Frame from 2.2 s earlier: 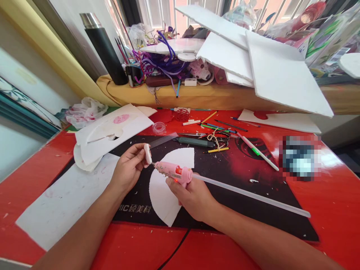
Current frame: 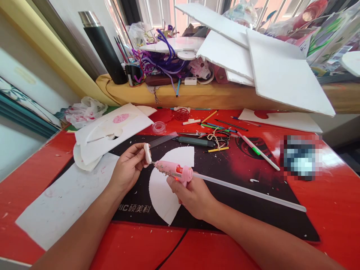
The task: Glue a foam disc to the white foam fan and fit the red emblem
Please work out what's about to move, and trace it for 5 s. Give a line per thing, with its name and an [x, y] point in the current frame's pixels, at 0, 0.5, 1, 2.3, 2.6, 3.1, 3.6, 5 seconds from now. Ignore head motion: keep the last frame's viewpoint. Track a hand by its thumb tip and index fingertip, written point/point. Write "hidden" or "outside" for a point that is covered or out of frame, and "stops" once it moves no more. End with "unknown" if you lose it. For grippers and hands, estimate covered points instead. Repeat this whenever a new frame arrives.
pink hot glue gun: [175, 171] [175, 172] [175, 172] [175, 171] [175, 171] [175, 172] [175, 171] [66, 193]
right hand: [166, 179]/[160, 181] [165, 181]/[176, 192] [164, 181]/[175, 192] [166, 180]/[164, 186] [166, 180]/[160, 181] [166, 181]/[177, 193] [165, 180]/[168, 190] [43, 214]/[65, 187]

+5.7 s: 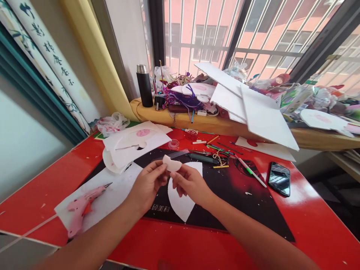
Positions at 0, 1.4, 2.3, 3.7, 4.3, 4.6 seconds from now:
small white foam disc: [172, 164] [207, 174] [203, 177] stops
white foam fan: [183, 197] [185, 188] [179, 176] stops
left hand: [170, 165]/[168, 165] [188, 181]/[176, 171] [180, 161]/[173, 159] [182, 163]/[174, 160] stops
right hand: [169, 173]/[170, 177] [210, 173]/[211, 181] [205, 175]/[209, 184] [204, 177]/[208, 185] stops

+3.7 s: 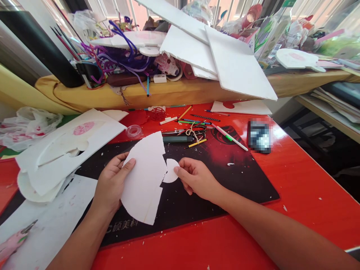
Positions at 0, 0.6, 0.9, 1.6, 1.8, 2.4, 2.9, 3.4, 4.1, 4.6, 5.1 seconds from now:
left hand: [139, 158]/[133, 155] [139, 158]/[133, 155] [139, 158]/[133, 154] [140, 160]/[133, 154] [142, 160]/[133, 153] [143, 161]/[135, 154] stops

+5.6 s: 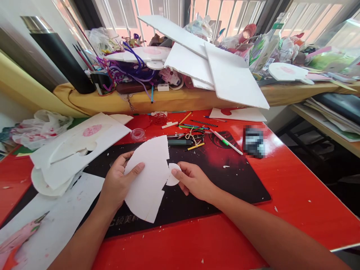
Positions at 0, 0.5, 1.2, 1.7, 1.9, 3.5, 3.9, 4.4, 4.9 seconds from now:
small white foam disc: [173, 174] [175, 175] [177, 175] [177, 175] [177, 172] [181, 169] stops
white foam fan: [147, 178] [149, 179] [151, 179] [151, 178] [150, 176] [155, 177] stops
right hand: [171, 169]/[177, 179] [172, 166]/[178, 177] [174, 166]/[180, 177] [174, 165]/[180, 176] [175, 164]/[180, 176] [178, 162]/[180, 174] stops

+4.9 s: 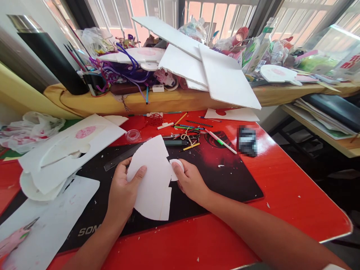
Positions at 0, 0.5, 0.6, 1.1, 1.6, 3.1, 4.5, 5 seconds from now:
small white foam disc: [176, 170] [175, 172] [174, 172] [170, 174] [168, 178] [158, 179] [166, 176] [167, 177]
white foam fan: [150, 178] [148, 177] [147, 177] [144, 179] [143, 180] [143, 157] [142, 173] [142, 174]
left hand: [145, 164]/[136, 158] [143, 163]/[135, 156] [143, 162]/[135, 156] [140, 162]/[133, 154] [141, 163]/[135, 154] [125, 162]/[124, 156] [136, 163]/[135, 158] [137, 164]/[135, 158]
right hand: [173, 162]/[176, 174] [172, 163]/[176, 177] [173, 162]/[175, 178] [169, 166]/[177, 178] [167, 168]/[176, 181] [175, 159]/[173, 166] [164, 179]/[172, 187] [163, 181]/[172, 188]

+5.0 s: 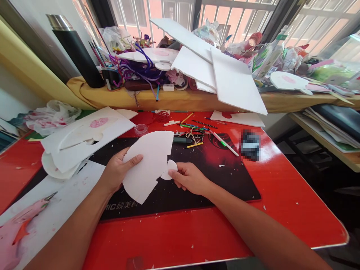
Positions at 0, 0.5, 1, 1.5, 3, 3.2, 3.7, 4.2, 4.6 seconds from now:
right hand: [167, 172]/[174, 180] [171, 164]/[176, 173] stops

